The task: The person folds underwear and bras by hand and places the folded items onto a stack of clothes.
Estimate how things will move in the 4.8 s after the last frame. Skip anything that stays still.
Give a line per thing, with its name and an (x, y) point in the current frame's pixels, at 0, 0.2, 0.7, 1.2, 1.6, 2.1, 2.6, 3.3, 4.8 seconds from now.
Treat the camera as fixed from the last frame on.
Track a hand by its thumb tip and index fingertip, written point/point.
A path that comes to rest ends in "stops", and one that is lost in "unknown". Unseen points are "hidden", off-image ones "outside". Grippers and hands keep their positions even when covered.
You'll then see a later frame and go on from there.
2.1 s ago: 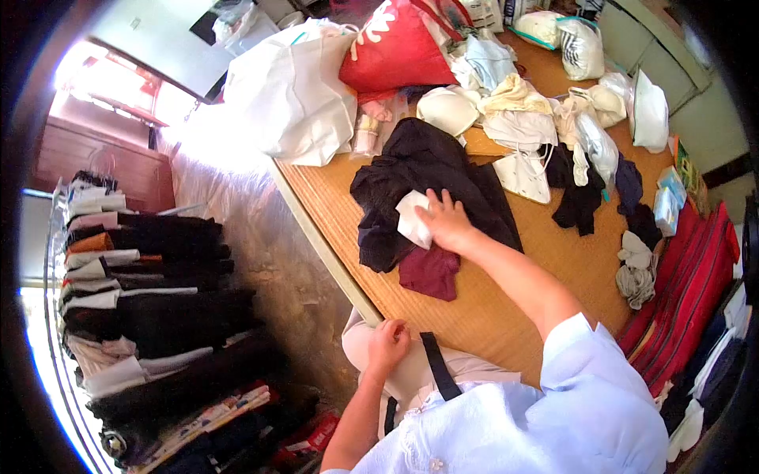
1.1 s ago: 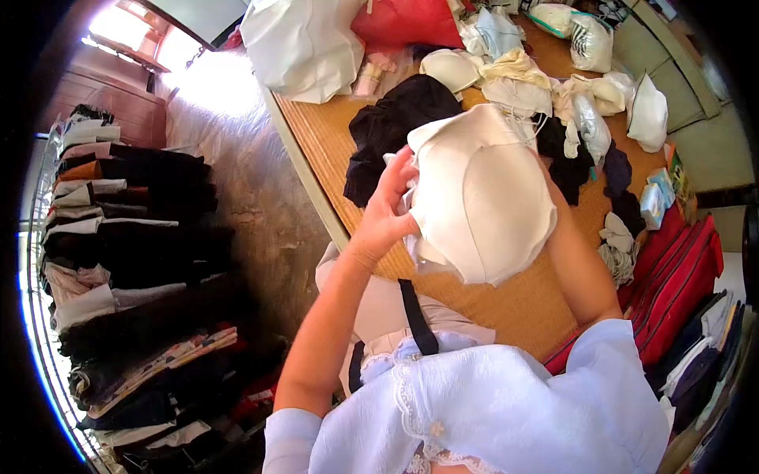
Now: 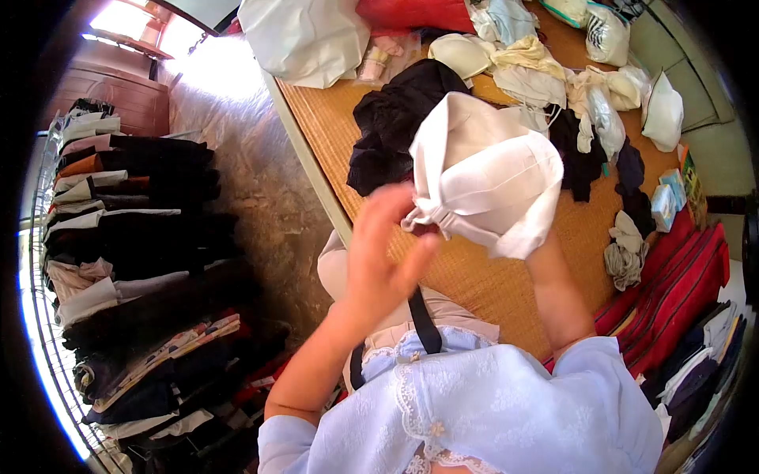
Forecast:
white bra: (486, 175) (479, 187) (470, 193) (425, 179) (478, 186) (378, 175) (435, 166) (412, 228) (333, 146)
left hand: (433, 245)/(412, 200) (431, 191)/(406, 160) (420, 192)/(422, 183) (350, 163)/(366, 165) (417, 220)/(422, 199) (315, 220)/(329, 182) (255, 220)/(278, 183) (408, 252)/(378, 159) (267, 208)/(283, 174)
right hand: (525, 165)/(495, 150) (527, 171)/(497, 153) (521, 184)/(494, 165) (516, 172)/(492, 158) (540, 131)/(494, 116) (499, 132)/(454, 130) (543, 156)/(499, 126) (462, 236)/(438, 209) (386, 172)/(364, 167)

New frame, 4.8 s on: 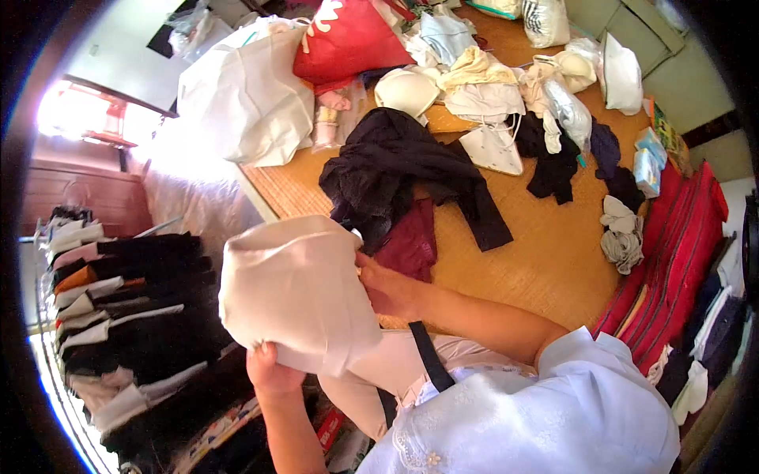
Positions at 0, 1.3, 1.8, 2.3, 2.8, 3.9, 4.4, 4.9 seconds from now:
white bra: (296, 294) (376, 282) (644, 346) (696, 375) (677, 384) stops
cream bra: (406, 91) (406, 91) (406, 91) (406, 91) (406, 91) (501, 177) (273, 69) (56, 195)
white patterned and mustard garment: (492, 148) (492, 148) (492, 148) (492, 148) (492, 148) (538, 241) (537, 213) (546, 223)
left hand: (261, 340)/(265, 294) (293, 292)/(339, 289) (292, 258)/(303, 257) (329, 156)/(335, 161) (422, 120)/(407, 109) (479, 231)/(479, 193) (150, 55)/(249, 32) unknown
right hand: (361, 265)/(341, 252) (393, 316)/(389, 284) (674, 383)/(670, 356) (693, 405)/(692, 399) (590, 336)/(591, 330) (548, 228)/(525, 224) (520, 186)/(522, 168) unknown

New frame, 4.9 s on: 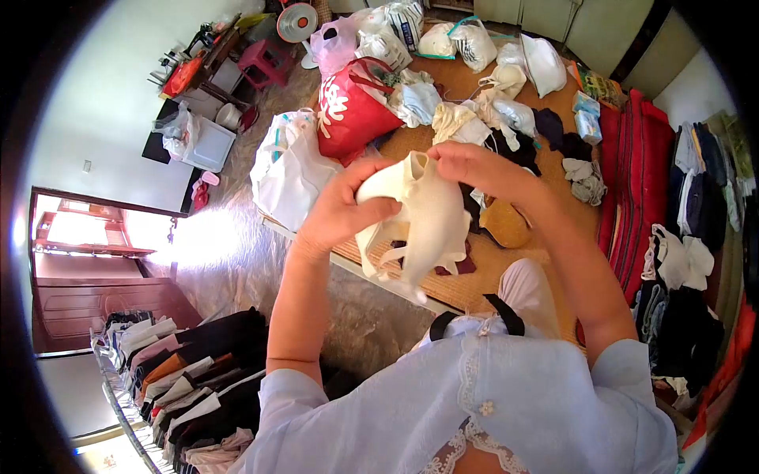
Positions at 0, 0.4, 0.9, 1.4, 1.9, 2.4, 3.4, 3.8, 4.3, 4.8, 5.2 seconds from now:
cream bra: (417, 213) (409, 174) (443, 166) (456, 144) (478, 174) (487, 201) (678, 270) (688, 258) (682, 265) stops
white garment with strings: (467, 138) (467, 138) (467, 138) (467, 138) (467, 138) (467, 138) (467, 138) (467, 138) (470, 138) (464, 171) (502, 238)
pale yellow floral underwear: (453, 120) (453, 120) (453, 120) (453, 120) (453, 120) (453, 120) (453, 120) (453, 120) (453, 120) (448, 145) (452, 168)
left hand: (395, 205)/(399, 171) (366, 183)/(365, 140) (386, 168)/(400, 149) (417, 145)/(421, 126) (427, 167)/(433, 152) (451, 168)/(481, 167) (507, 216)/(509, 222) (484, 208)/(481, 209) (488, 148)/(481, 126) (461, 166)/(461, 159) (477, 220)/(486, 206)
right hand: (431, 174)/(419, 164) (427, 181)/(416, 172) (445, 95)/(436, 87) (500, 79)/(507, 74) (499, 182)/(478, 164) (515, 217)/(501, 190) (691, 264)/(690, 269) (665, 238)/(678, 234) (573, 270)/(574, 262) (575, 251)/(575, 247) (535, 211)/(520, 208)

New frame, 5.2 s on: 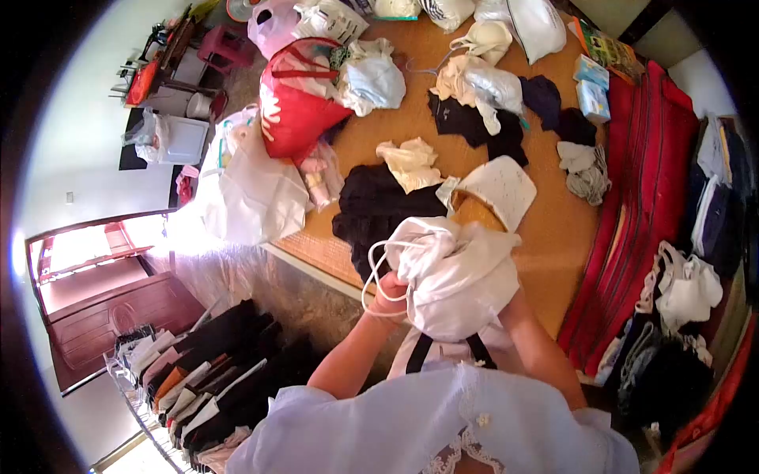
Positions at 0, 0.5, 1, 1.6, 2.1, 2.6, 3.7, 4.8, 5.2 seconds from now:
white garment with strings: (454, 276) (445, 270) (481, 251) (476, 262) stops
pale yellow floral underwear: (410, 162) (410, 162) (410, 162) (446, 162) (456, 233) (419, 292) (402, 358) (299, 412) (306, 365)
left hand: (405, 279)/(426, 249) (382, 293)/(399, 270) (394, 264)/(392, 264) (447, 187)/(448, 182) (377, 237)/(388, 221) (343, 276)/(345, 263) (332, 301)/(351, 276) (291, 419)/(288, 379) (342, 369)/(338, 321)
right hand: (492, 258)/(478, 243) (519, 260)/(501, 247) (532, 272)/(530, 267) (531, 263)/(529, 259) (520, 214)/(507, 210) (509, 303)/(491, 295) (419, 432)/(398, 405) (385, 424)/(370, 436) (354, 398)/(366, 362)

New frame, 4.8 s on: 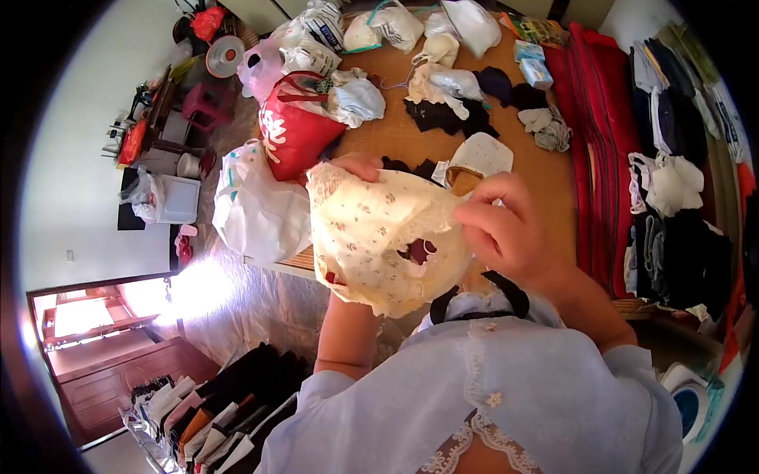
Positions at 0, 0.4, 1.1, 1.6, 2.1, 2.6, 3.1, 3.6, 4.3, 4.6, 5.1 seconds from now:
pale yellow floral underwear: (385, 237) (379, 210) (460, 174) (466, 225) (447, 199) (430, 198) (419, 182) (421, 134) (464, 133) (475, 138) (457, 143)
left hand: (389, 201)/(379, 177) (418, 174)/(407, 142) (432, 212)/(427, 196) (425, 218)/(422, 217) (413, 211)/(438, 203) (355, 211)/(385, 187) (297, 190)/(323, 156) (361, 163)/(386, 162) (423, 206)/(422, 194) (424, 197)/(419, 186) (401, 203)/(411, 185)
right hand: (467, 218)/(461, 208) (437, 178)/(435, 161) (506, 146)/(488, 136) (504, 193)/(486, 186) (508, 184)/(492, 174) (534, 181)/(518, 170) (532, 146)/(521, 129) (468, 97)/(459, 91) (499, 72)/(491, 63) (503, 80)/(493, 71) (511, 80)/(499, 78)

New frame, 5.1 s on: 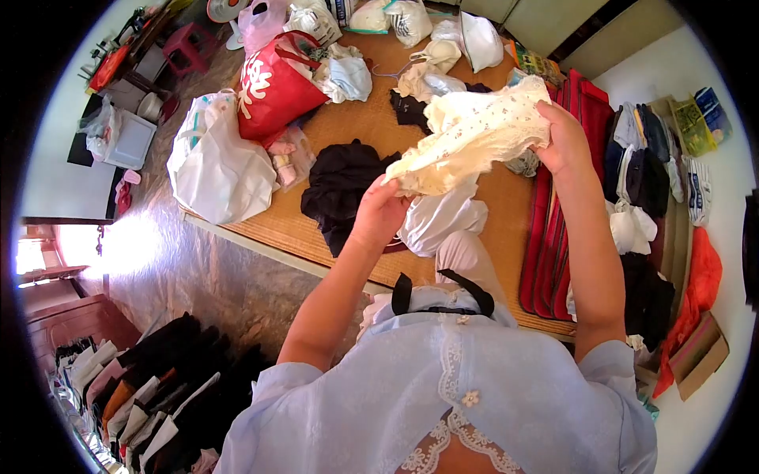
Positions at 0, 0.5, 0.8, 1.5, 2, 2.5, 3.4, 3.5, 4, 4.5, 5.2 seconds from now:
pale yellow floral underwear: (474, 137) (504, 139) (500, 138) (436, 142) (480, 172) (439, 199) (486, 202) stops
pale pink underwear: hidden hidden hidden hidden hidden (591, 231) (591, 231) (591, 231) (591, 231) (592, 226) (511, 212)
left hand: (399, 180)/(411, 166) (426, 227)/(446, 211) (415, 198)/(442, 194) (423, 119)/(429, 121) (475, 230)/(462, 189) (427, 191)/(430, 183) (481, 185)/(473, 174) (499, 182)/(495, 167) (583, 228)/(582, 219) (585, 222)/(584, 221) (497, 201)/(500, 203)
right hand: (535, 101)/(522, 96) (546, 96)/(529, 84) (564, 105)/(542, 86) (481, 166)/(475, 150) (503, 169)/(482, 156) (461, 213)/(448, 203) (603, 219)/(614, 207) (607, 222)/(615, 210) (600, 221)/(610, 213) (614, 223)/(615, 216) (587, 222)/(604, 214)

